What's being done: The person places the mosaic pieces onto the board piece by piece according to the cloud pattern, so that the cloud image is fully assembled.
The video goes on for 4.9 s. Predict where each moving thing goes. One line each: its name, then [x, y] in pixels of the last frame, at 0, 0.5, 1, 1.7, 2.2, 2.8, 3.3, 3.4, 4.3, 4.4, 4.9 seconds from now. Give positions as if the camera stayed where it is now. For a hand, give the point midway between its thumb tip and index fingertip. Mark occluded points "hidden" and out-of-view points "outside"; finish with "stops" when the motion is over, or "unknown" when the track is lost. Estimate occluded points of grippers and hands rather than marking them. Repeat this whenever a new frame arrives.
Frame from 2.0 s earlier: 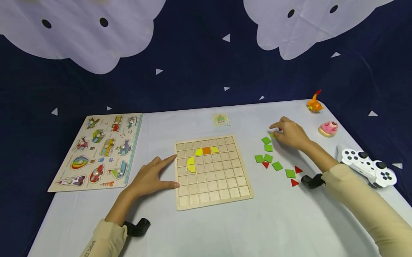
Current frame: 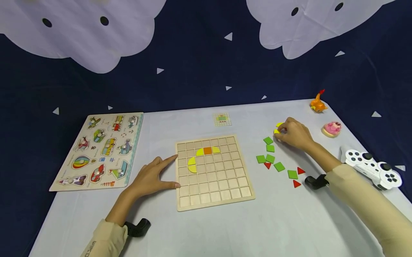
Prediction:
yellow quarter-circle tile: [277, 131] [259, 140] [240, 150] [226, 155] stops
right hand: [278, 134] [261, 142] [240, 152] [227, 158] [226, 159] [259, 130] [283, 125] [283, 126] stops

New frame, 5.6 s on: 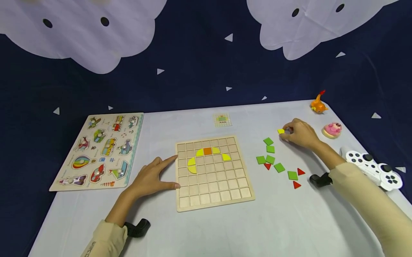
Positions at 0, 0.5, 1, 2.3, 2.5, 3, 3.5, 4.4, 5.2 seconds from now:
yellow quarter-circle tile: [281, 131] [269, 137] [251, 149] [229, 164] stops
green square tile: [261, 160] [261, 160] [261, 160] [261, 160] [261, 160] [261, 160] [260, 159] [260, 158] [232, 156]
right hand: [284, 133] [271, 139] [253, 151] [230, 168] [230, 169] [230, 168] [247, 158] [262, 160] [234, 158]

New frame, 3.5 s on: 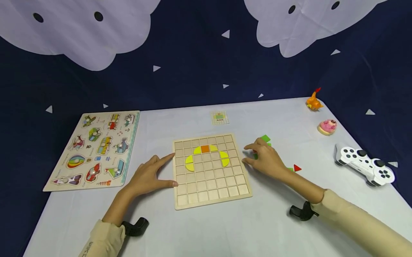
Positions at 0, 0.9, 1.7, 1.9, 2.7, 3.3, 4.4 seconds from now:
green square tile: [258, 156] [257, 155] [229, 153] [220, 155] [200, 157] stops
right hand: [245, 155] [259, 157] [231, 156] [222, 156] [201, 158] [199, 159] [265, 134]

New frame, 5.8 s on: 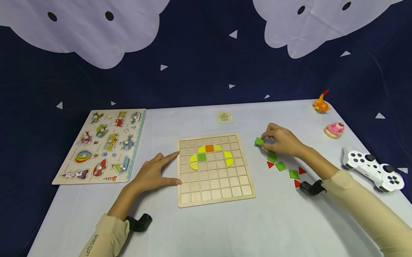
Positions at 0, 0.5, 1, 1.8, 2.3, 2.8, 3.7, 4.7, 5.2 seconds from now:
green square tile: [259, 142] [238, 146] [223, 153] [210, 156] stops
green square tile: [272, 148] [272, 148] [272, 148] [272, 148] [272, 148] [272, 148] [272, 148] [257, 148] [237, 151]
right hand: [263, 143] [241, 149] [225, 154] [213, 158] [217, 153] [252, 148] [275, 151] [261, 151] [240, 153]

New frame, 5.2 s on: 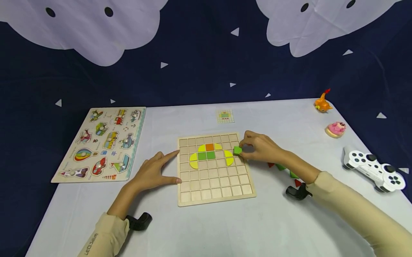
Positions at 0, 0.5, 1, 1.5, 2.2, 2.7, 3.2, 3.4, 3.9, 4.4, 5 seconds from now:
green square tile: [238, 151] [224, 153] [219, 154] stops
green square tile: [273, 156] [273, 156] [273, 156] [273, 156] [273, 156] [272, 156] [266, 153] [258, 154] [239, 157] [227, 161] [211, 163]
right hand: [241, 152] [226, 155] [223, 156] [231, 151] [271, 155] [274, 159] [268, 156] [260, 156] [240, 160] [229, 163] [213, 166]

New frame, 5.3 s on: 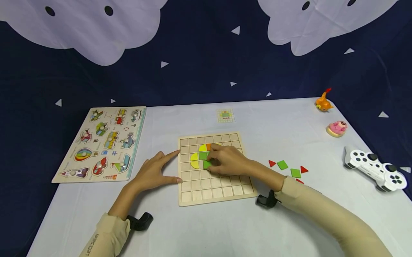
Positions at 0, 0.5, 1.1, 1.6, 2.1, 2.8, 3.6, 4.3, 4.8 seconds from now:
green square tile: [283, 165] [283, 165] [283, 165] [283, 165] [283, 164] [283, 164] [274, 159] [240, 157] [225, 159]
right hand: [208, 166] [206, 167] [205, 167] [224, 162] [253, 159] [281, 163] [275, 160] [241, 159] [226, 162]

